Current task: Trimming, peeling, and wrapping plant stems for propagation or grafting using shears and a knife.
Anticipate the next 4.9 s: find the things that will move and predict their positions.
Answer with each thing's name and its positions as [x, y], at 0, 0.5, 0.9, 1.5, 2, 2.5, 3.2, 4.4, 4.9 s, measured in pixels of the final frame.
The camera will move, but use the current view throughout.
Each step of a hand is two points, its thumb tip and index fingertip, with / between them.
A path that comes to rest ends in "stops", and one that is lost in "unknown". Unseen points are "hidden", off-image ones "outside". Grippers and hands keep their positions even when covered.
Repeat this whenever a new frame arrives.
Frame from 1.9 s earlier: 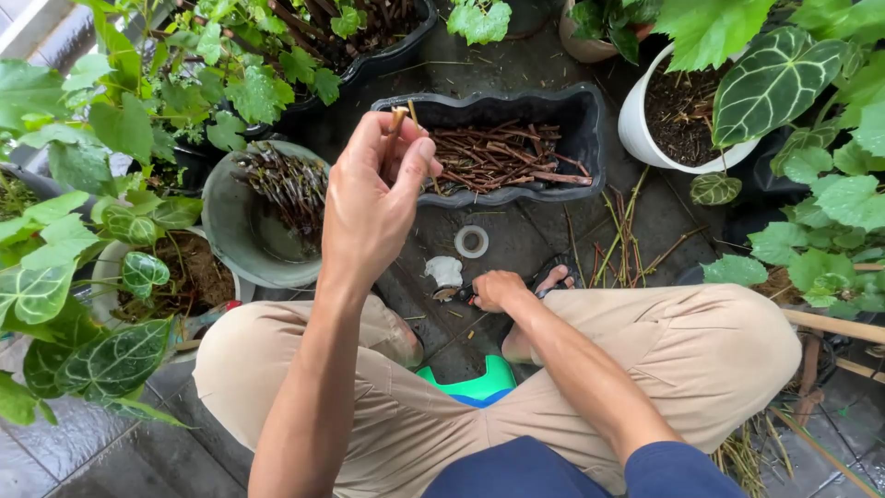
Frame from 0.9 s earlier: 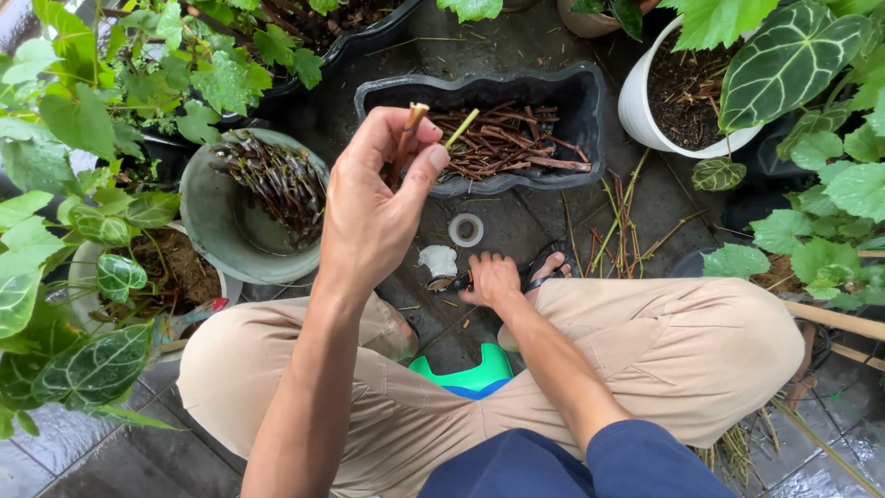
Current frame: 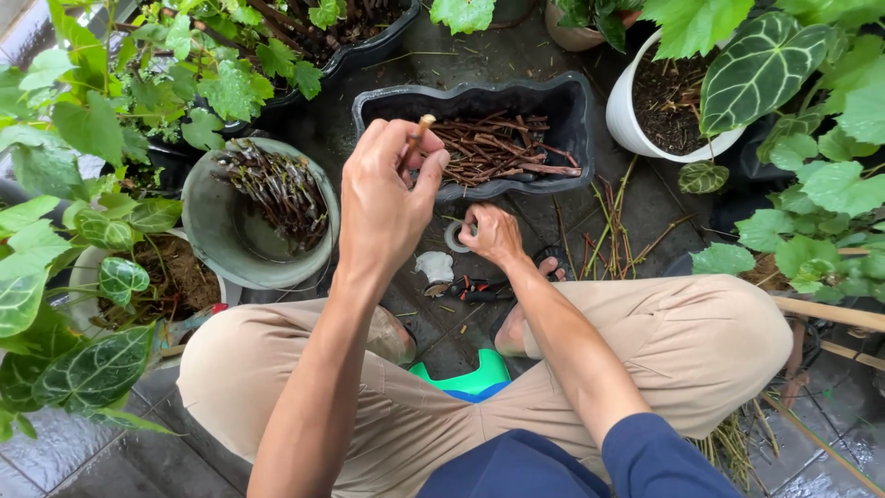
brown woody stem cutting: [413, 144] [433, 178] [435, 153] [401, 148] [412, 159] [410, 142] [424, 148] [420, 145] [429, 147]
thin green stem (scion): [454, 173] [458, 189] [468, 182] [442, 105] [447, 107] [446, 95] [460, 107] [459, 122] [471, 130]
black pruning shears: [472, 290] [472, 290] [472, 290] [467, 288] [452, 232] [506, 175] [509, 184] [526, 168] [524, 174]
left hand: [443, 157]/[436, 150] [450, 201]/[437, 188] [448, 165]/[444, 167] [438, 147]/[425, 135] [438, 144]/[445, 99] [457, 162]/[455, 99] [461, 168]/[468, 117] [456, 164]/[462, 110] [459, 167]/[473, 118]
right hand: [466, 229]/[472, 225] [461, 201]/[474, 202] [458, 195]/[465, 206] [473, 297]/[471, 272] [467, 256]/[470, 244] [514, 204]/[509, 161] [506, 200]/[515, 164] [520, 185]/[533, 154] [511, 190]/[529, 160]

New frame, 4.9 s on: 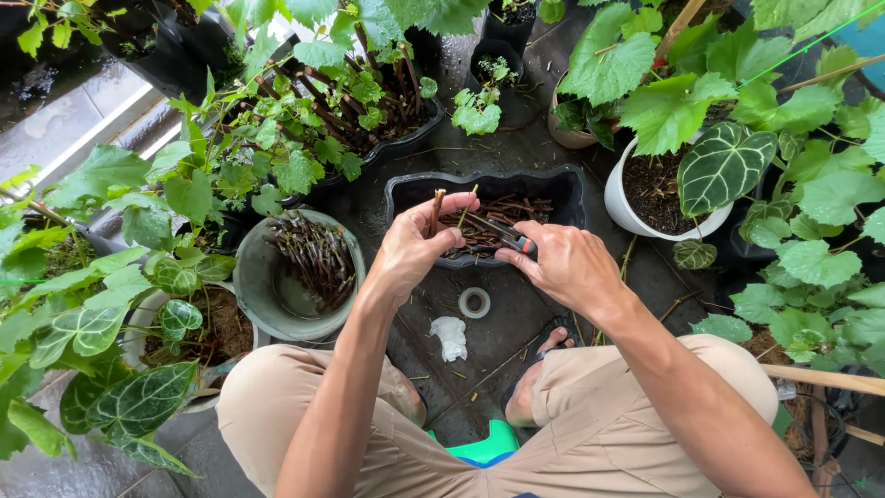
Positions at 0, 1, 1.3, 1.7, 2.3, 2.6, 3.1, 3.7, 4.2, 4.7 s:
brown woody stem cutting: [434, 219] [440, 224] [440, 214] [433, 211] [430, 231] [431, 232] [444, 236] [450, 246] stops
thin green stem (scion): [467, 206] [452, 222] [455, 219] [458, 215] [464, 217] [468, 218] [473, 220] [480, 221] stops
black pruning shears: [503, 234] [515, 265] [477, 325] [482, 333] [479, 347] stops
black-handled grafting knife: hidden hidden hidden hidden hidden [499, 210] [521, 185] [518, 201] [506, 234] [502, 237]
left hand: [458, 234]/[469, 197] [444, 239]/[460, 206] [447, 233]/[459, 209] [454, 226]/[467, 205] [447, 208]/[456, 198] [452, 213]/[458, 197] [470, 230]/[473, 204] [479, 233]/[476, 219] [479, 232]/[478, 225] [479, 236]/[479, 226]
right hand: [501, 253]/[516, 231] [506, 282]/[520, 263] [470, 342]/[480, 315] [456, 320]/[465, 311] [483, 229]/[485, 233] [535, 206]/[529, 197] [554, 185]/[513, 195] [520, 216]/[509, 210] [507, 233]/[487, 197] [503, 239]/[486, 195]

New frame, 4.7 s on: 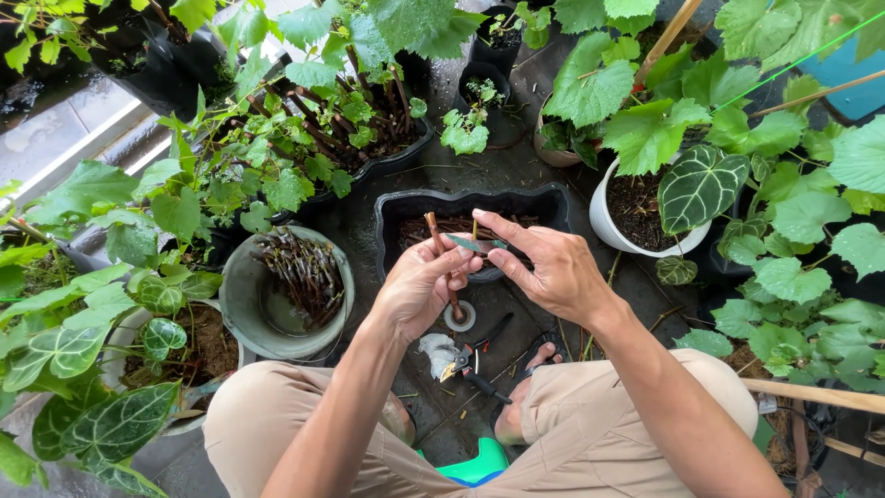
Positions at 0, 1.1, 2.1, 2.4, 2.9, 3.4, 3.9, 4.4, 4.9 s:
black-handled grafting knife: [494, 250] [492, 247] [521, 212] [491, 242] [488, 244] [488, 243] [501, 208] [509, 207] [494, 227]
right hand: [494, 253]/[478, 210] [493, 247]/[478, 221] [505, 216]/[512, 239] [498, 240]/[480, 205] [494, 247]/[475, 209] [489, 241]/[471, 208] [512, 209]/[494, 193] [511, 216]/[492, 185] [501, 226]/[476, 216]

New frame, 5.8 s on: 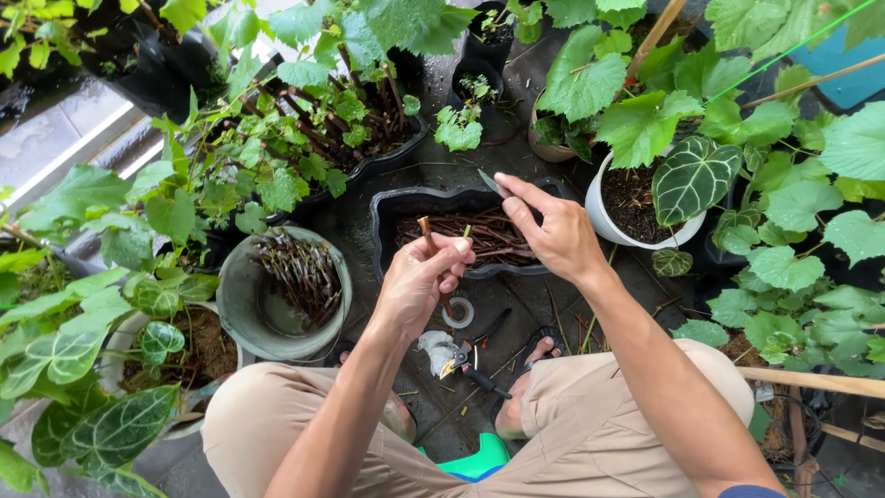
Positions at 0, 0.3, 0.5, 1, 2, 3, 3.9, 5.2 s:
brown woody stem cutting: [434, 255] [437, 259] [435, 259] [442, 248] [464, 254] [461, 256] [435, 236] [410, 224]
thin green stem (scion): [466, 235] [457, 226] [468, 237] [477, 228] [483, 228] [479, 229] [446, 211] [417, 197]
black-handled grafting knife: [507, 196] [524, 205] [513, 227] [530, 216] [528, 211] [526, 211] [446, 303] [428, 336]
left hand: [467, 245]/[468, 242] [464, 236]/[466, 228] [459, 232]/[462, 229] [464, 237]/[473, 235] [468, 252]/[484, 240] [467, 247]/[483, 258] [436, 231]/[452, 236] [413, 219]/[431, 224]
right hand: [508, 204]/[497, 182] [507, 221]/[508, 197] [483, 240]/[483, 230] [490, 234]/[491, 223] [494, 235]/[490, 218] [488, 229]/[476, 209] [456, 313]/[456, 313] [439, 327]/[439, 325]

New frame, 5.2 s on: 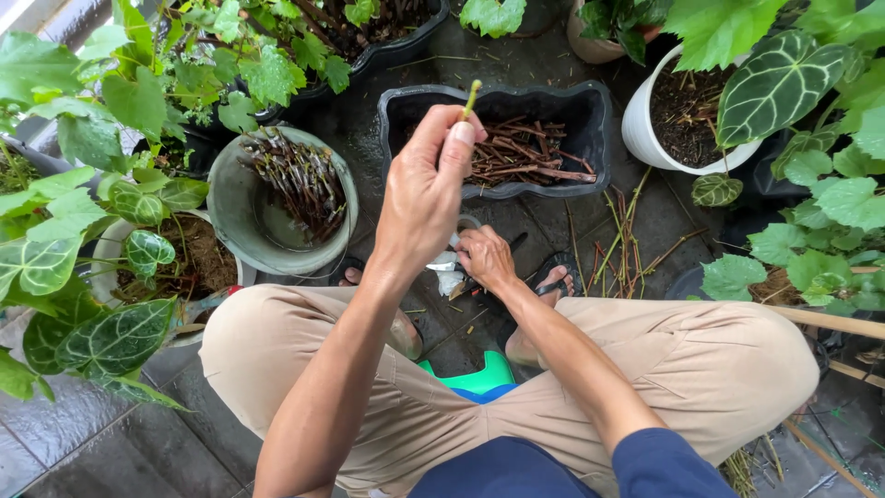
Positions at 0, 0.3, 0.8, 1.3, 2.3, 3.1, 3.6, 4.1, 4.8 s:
brown woody stem cutting: [458, 136] [479, 146] [516, 163] hidden hidden [499, 158] [505, 170] [499, 170] [490, 169]
thin green stem (scion): [472, 98] [431, 69] [531, 133] [566, 180] [570, 186] [513, 120] [526, 129] [537, 139] [510, 120]
black-handled grafting knife: [454, 266] [491, 296] stops
roll of white grafting tape: [466, 230] [452, 188] [533, 119] [545, 134] [549, 141] [573, 164] [565, 170] [562, 169] [570, 164]
left hand: [465, 129]/[485, 137] [429, 107]/[459, 120] [524, 155]/[535, 183] [555, 194]/[554, 191] [557, 199]/[557, 199] [490, 164]/[515, 120] [514, 175]/[506, 152] [518, 166]/[516, 163] [489, 142]/[494, 133]
right hand: [460, 252]/[460, 250] [460, 218]/[464, 212] [520, 176]/[535, 168] [575, 150]/[583, 117] [560, 142]/[551, 149] [557, 175]/[569, 155] stops

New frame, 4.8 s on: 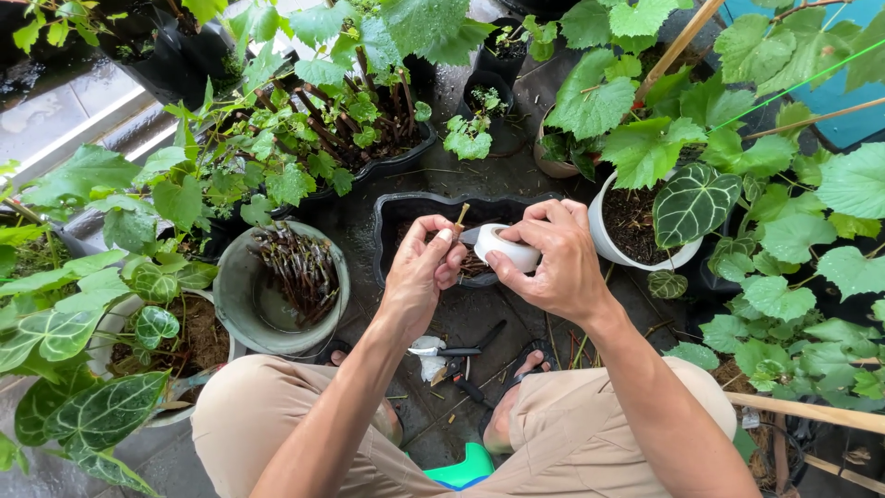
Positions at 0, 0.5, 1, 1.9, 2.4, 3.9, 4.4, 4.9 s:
thin green stem (scion): [462, 216] [464, 216] [475, 224] [455, 209] [463, 215] [464, 217] [480, 226] [474, 226]
roll of white grafting tape: [507, 248] [511, 247] [510, 248] [514, 246] [516, 244] [524, 238] stops
left hand: [446, 231]/[450, 225] [460, 237]/[458, 235] [461, 238]/[470, 238] [448, 227]/[462, 220] [456, 231]/[460, 228] [454, 230]/[465, 229] [470, 245]/[468, 240] [462, 235]/[475, 241]
right hand: [492, 256]/[504, 244] [495, 250]/[507, 241] [493, 254]/[507, 243] [491, 251]/[511, 245] [487, 252]/[522, 246] [497, 246]/[532, 250] stops

